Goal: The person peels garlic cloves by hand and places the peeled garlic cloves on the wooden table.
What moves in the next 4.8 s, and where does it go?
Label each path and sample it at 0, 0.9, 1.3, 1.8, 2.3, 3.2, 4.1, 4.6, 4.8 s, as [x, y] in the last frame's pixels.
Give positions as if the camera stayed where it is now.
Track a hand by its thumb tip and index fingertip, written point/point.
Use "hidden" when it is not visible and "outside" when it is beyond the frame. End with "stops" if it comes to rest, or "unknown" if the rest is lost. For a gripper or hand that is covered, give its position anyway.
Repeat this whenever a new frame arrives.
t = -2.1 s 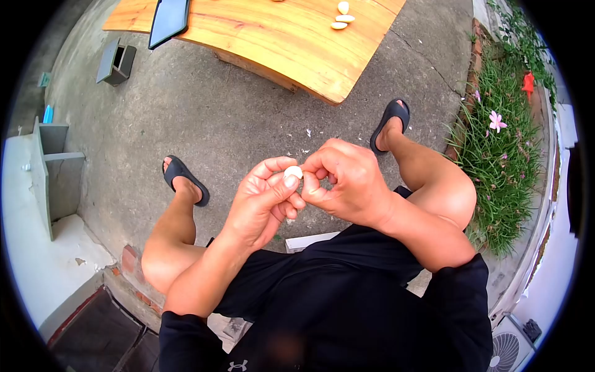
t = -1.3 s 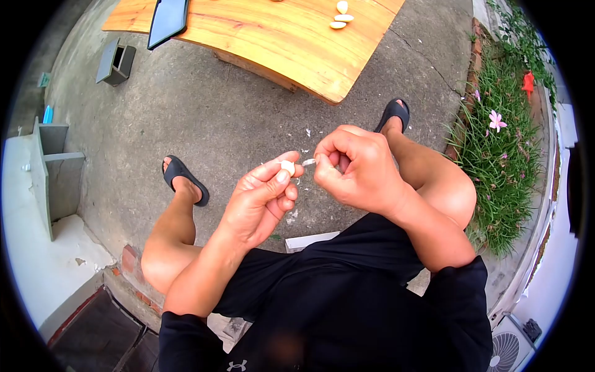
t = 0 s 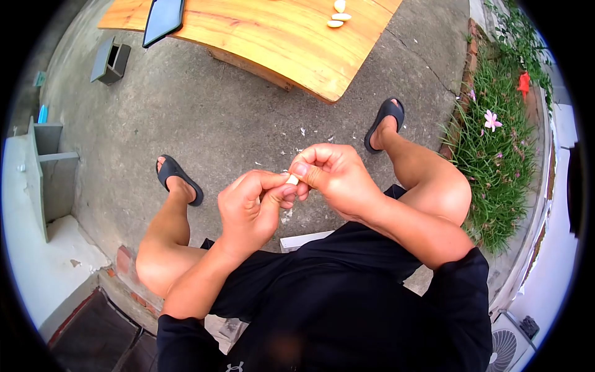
right hand: [294, 167]/[292, 173] [299, 166]/[301, 178] [301, 166]/[301, 178] [314, 184]/[314, 178] [303, 195]/[308, 195] [309, 189]/[307, 182] [305, 187]/[306, 184] [304, 190]/[305, 187] [302, 192]/[304, 188]

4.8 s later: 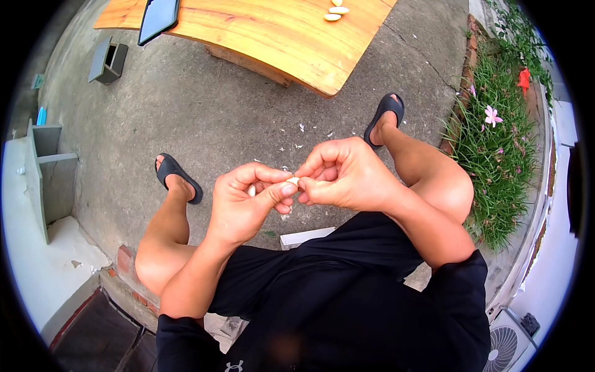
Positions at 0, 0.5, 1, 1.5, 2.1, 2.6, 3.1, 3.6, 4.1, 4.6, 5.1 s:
garlic clove: [293, 181] [291, 177] [287, 168] [288, 178] [285, 174] [291, 179] [293, 173] [331, 91] [342, 21] stops
garlic clove: [252, 191] [251, 188] [252, 190] [254, 192] [257, 188] [260, 185] [251, 185] [254, 174] [258, 163] [266, 162] [273, 168]
left hand: [288, 186]/[287, 176] [285, 180]/[285, 168] [279, 173]/[284, 159] [284, 184]/[286, 167] [277, 177]/[287, 154] [283, 185]/[285, 146] [287, 186]/[287, 165] [270, 165]/[269, 153] [265, 160]/[259, 143] [252, 153]/[265, 149] [266, 167]/[272, 149]
right hand: [301, 189]/[302, 185] [302, 181]/[301, 177] [303, 182]/[312, 177] [299, 182]/[313, 178] [311, 162]/[314, 159] [307, 175]/[300, 157] [303, 178]/[304, 172] [336, 101]/[338, 87] [351, 26]/[355, 14] [350, 29]/[352, 19] [350, 51]/[350, 41]

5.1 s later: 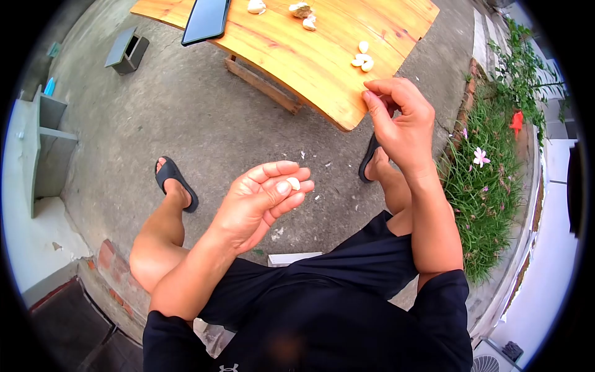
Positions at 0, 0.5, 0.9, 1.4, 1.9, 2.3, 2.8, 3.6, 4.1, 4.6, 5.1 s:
garlic clove: [293, 183] [294, 178] [298, 185] [295, 185] [299, 188] [302, 196] [299, 193] [301, 189] [303, 188] [301, 191] [295, 186]
left hand: [288, 181]/[294, 167] [286, 180]/[292, 168] [294, 189]/[295, 171] [294, 190]/[297, 177] [295, 192]/[298, 181] [297, 199]/[301, 191] [293, 195]/[302, 187] [296, 193]/[302, 181] [297, 191]/[307, 176] [295, 193]/[303, 180] [286, 184]/[299, 174]
right hand: [370, 95]/[371, 87] [309, 189]/[305, 172] [309, 191]/[304, 179] [307, 184]/[302, 178] [309, 195]/[308, 191] [310, 203]/[315, 201] [310, 196]/[312, 199] [310, 192]/[311, 192] [313, 194]/[321, 191] [316, 194]/[321, 191] [330, 177]/[334, 174]

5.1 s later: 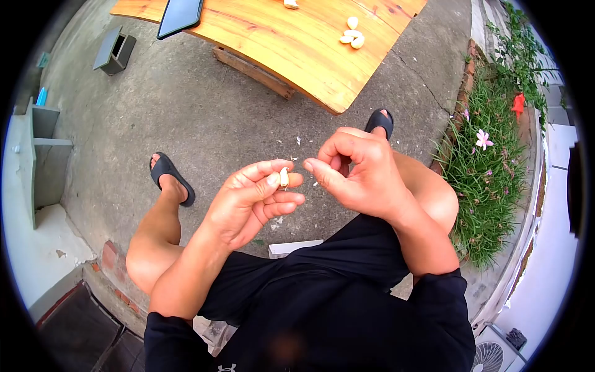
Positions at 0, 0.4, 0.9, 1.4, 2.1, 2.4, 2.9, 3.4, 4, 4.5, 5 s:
left hand: [274, 176]/[288, 164] [276, 176]/[285, 167] [280, 179]/[280, 165] [284, 186]/[286, 172] [277, 182]/[286, 168] [273, 175]/[282, 167] [280, 182]/[283, 173] [282, 183]/[287, 171] [267, 174]/[289, 164] [272, 170]/[289, 180] [277, 175]/[289, 173]
right hand: [322, 166]/[325, 162] [302, 182]/[297, 170] [304, 179]/[299, 172] [303, 184]/[310, 179] [319, 170]/[322, 165] [314, 168]/[308, 161] [304, 183]/[306, 179] [302, 185]/[305, 181] [318, 170]/[320, 167] [299, 190]/[289, 172] [288, 185]/[282, 168]

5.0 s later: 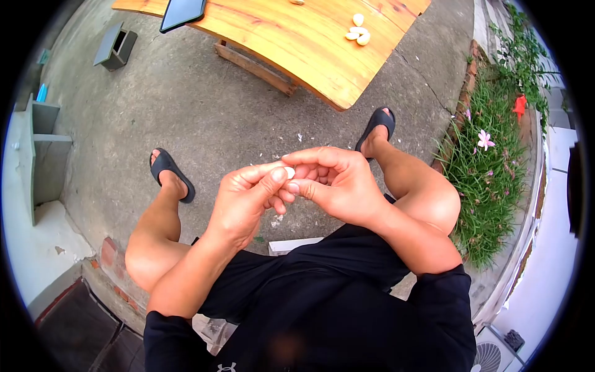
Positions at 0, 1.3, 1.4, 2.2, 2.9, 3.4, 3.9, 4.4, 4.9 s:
garlic clove: [288, 172] [301, 179] [298, 176] [294, 184] [295, 186] [295, 187] [297, 182] stops
left hand: [280, 171]/[292, 169] [288, 181]/[301, 179] [285, 178]/[298, 176] [290, 185]/[296, 179] unknown
right hand: [292, 182]/[285, 165] [304, 169]/[295, 170] [302, 170]/[292, 168] [301, 187]/[299, 182] [300, 187]/[299, 183] [301, 188]/[299, 185] [308, 182]/[304, 175] [311, 184]/[313, 180] [312, 183]/[309, 178]

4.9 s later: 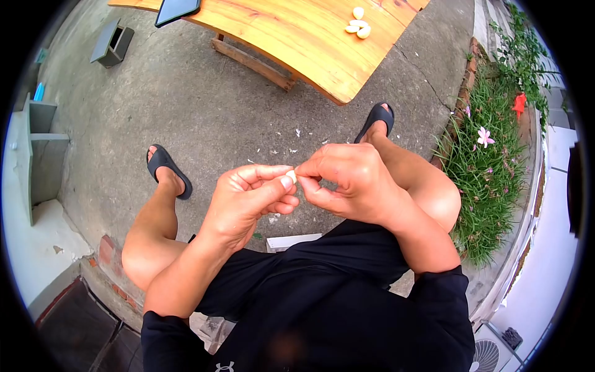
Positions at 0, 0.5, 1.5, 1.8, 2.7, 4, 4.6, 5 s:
left hand: [286, 179]/[292, 172] [285, 180]/[292, 170] [280, 167]/[286, 179] [280, 169]/[289, 172] [289, 186]/[294, 174] [289, 185]/[293, 168] [282, 180]/[291, 168] [281, 176]/[290, 164]
right hand: [310, 179]/[307, 174] [311, 176]/[306, 169] [295, 185]/[289, 173] [297, 182]/[291, 172] [301, 182]/[301, 179] [304, 177]/[310, 172] [303, 175]/[303, 175] [301, 170]/[300, 169]

